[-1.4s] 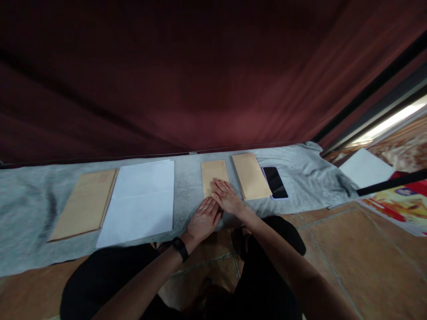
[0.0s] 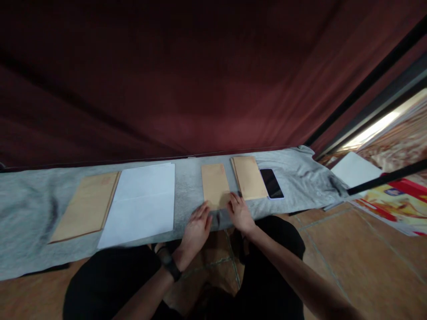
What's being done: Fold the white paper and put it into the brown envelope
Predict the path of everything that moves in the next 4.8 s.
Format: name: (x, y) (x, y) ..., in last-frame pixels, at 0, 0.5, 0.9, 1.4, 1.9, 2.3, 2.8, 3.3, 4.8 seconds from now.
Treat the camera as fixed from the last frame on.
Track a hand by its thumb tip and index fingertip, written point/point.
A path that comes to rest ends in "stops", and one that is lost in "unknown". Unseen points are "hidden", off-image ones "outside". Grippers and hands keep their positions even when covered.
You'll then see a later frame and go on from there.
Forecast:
brown envelope: (216, 185) (214, 182) (244, 172) (248, 176) stops
white paper sheet: (141, 201) (141, 201) (141, 201) (141, 201) (141, 201) (144, 200) (183, 195) (198, 192) (198, 191)
left hand: (210, 217)/(211, 206) (211, 201)/(209, 197) (239, 186)/(237, 186) (243, 187)/(240, 187) (184, 216)/(171, 204) (153, 236)/(162, 223) (197, 221)/(207, 217) (183, 192)/(186, 186) (209, 187)/(210, 177)
right hand: (228, 205)/(227, 194) (233, 196)/(229, 193) (260, 188)/(258, 184) (261, 190)/(261, 187) (225, 198)/(219, 194) (212, 206)/(206, 204) (213, 195)/(209, 197) (219, 195)/(216, 193) (205, 201)/(207, 188)

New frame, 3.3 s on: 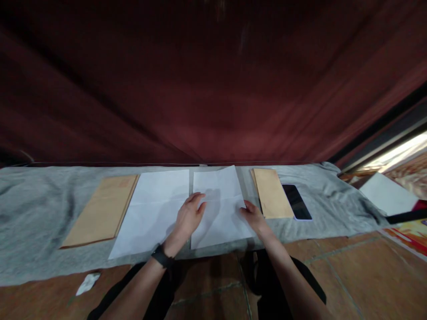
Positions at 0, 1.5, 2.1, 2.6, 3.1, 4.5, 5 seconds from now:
left hand: (203, 202)/(206, 196) (229, 199)/(230, 187) (216, 182)/(212, 172) (221, 223)/(223, 208) (218, 241)/(217, 219) (200, 215)/(199, 216) (198, 196)/(195, 203)
right hand: (240, 208)/(236, 206) (224, 213)/(226, 199) (226, 211)/(227, 196) (227, 211)/(229, 197) (227, 220)/(229, 204) (244, 205)/(240, 206) (241, 194)/(240, 197)

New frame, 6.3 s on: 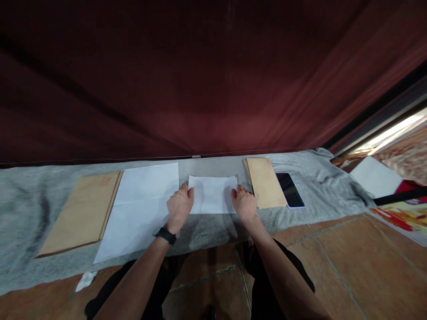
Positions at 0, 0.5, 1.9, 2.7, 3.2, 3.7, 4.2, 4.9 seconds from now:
left hand: (191, 190)/(187, 192) (192, 190)/(188, 190) (210, 193)/(203, 180) (205, 197)/(208, 182) (206, 195)/(203, 182) (207, 197)/(207, 181) (207, 199)/(205, 185) (196, 196)/(188, 180)
right hand: (235, 191)/(238, 192) (219, 195)/(221, 182) (221, 196)/(225, 183) (205, 196)/(206, 183) (213, 194)/(216, 182) (225, 194)/(229, 182) (226, 195)/(231, 182) (204, 217)/(209, 195)

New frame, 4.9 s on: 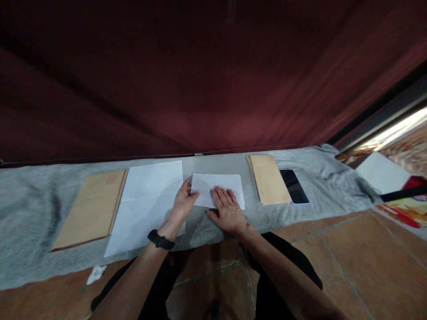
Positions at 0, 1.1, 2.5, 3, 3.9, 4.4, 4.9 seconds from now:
left hand: (200, 193)/(192, 177) (201, 197)/(197, 177) (214, 202)/(205, 186) (218, 206)/(219, 189) (215, 202)/(209, 186) (212, 203)/(205, 187) (211, 203)/(209, 188)
right hand: (209, 213)/(212, 192) (242, 193)/(243, 180) (229, 198)/(232, 185) (218, 196)/(217, 183) (222, 194)/(225, 181) (231, 196)/(236, 183) (214, 210)/(213, 196)

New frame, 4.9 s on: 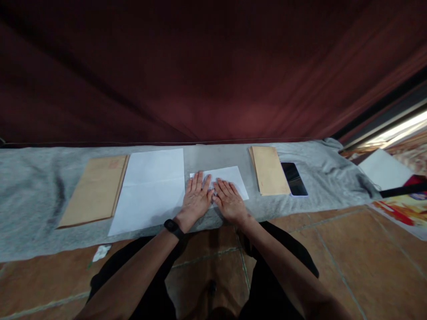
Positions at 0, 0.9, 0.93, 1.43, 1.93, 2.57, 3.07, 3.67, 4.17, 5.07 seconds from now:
left hand: (211, 191)/(209, 177) (218, 194)/(216, 178) (220, 195)/(219, 179) (211, 183)/(205, 170) (211, 180)/(208, 168) (208, 181)/(206, 178) (208, 193)/(203, 190) (214, 189)/(212, 179) (206, 194)/(209, 181) (211, 220)/(215, 203)
right hand: (214, 198)/(214, 185) (231, 190)/(234, 177) (231, 190)/(234, 177) (231, 190)/(234, 176) (231, 193)/(233, 179) (232, 195)/(232, 182) (230, 196)/(226, 183) (223, 202)/(221, 188) (240, 201)/(231, 190) (244, 212)/(233, 199)

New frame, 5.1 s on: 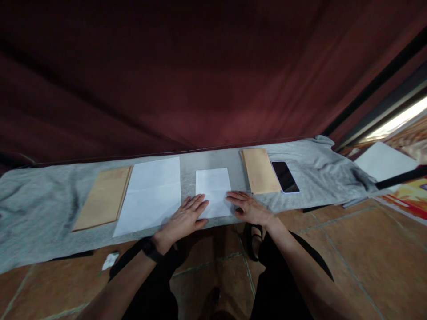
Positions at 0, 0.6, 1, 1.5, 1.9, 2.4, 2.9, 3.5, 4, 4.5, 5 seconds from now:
left hand: (205, 220)/(209, 204) (201, 212)/(211, 206) (202, 215)/(206, 209) (199, 193)/(196, 200) (199, 188)/(198, 194) (199, 187)/(197, 190) (199, 187)/(196, 187) (203, 188)/(203, 182) (215, 194)/(213, 180) (211, 194)/(206, 180) (206, 193)/(205, 180)
right hand: (237, 211)/(225, 200) (231, 213)/(223, 200) (230, 208)/(226, 208) (231, 191)/(231, 196) (229, 187)/(232, 189) (228, 185)/(233, 187) (224, 186)/(223, 178) (211, 194)/(210, 183) (219, 192)/(219, 180) (228, 189)/(230, 178) (208, 192)/(207, 181)

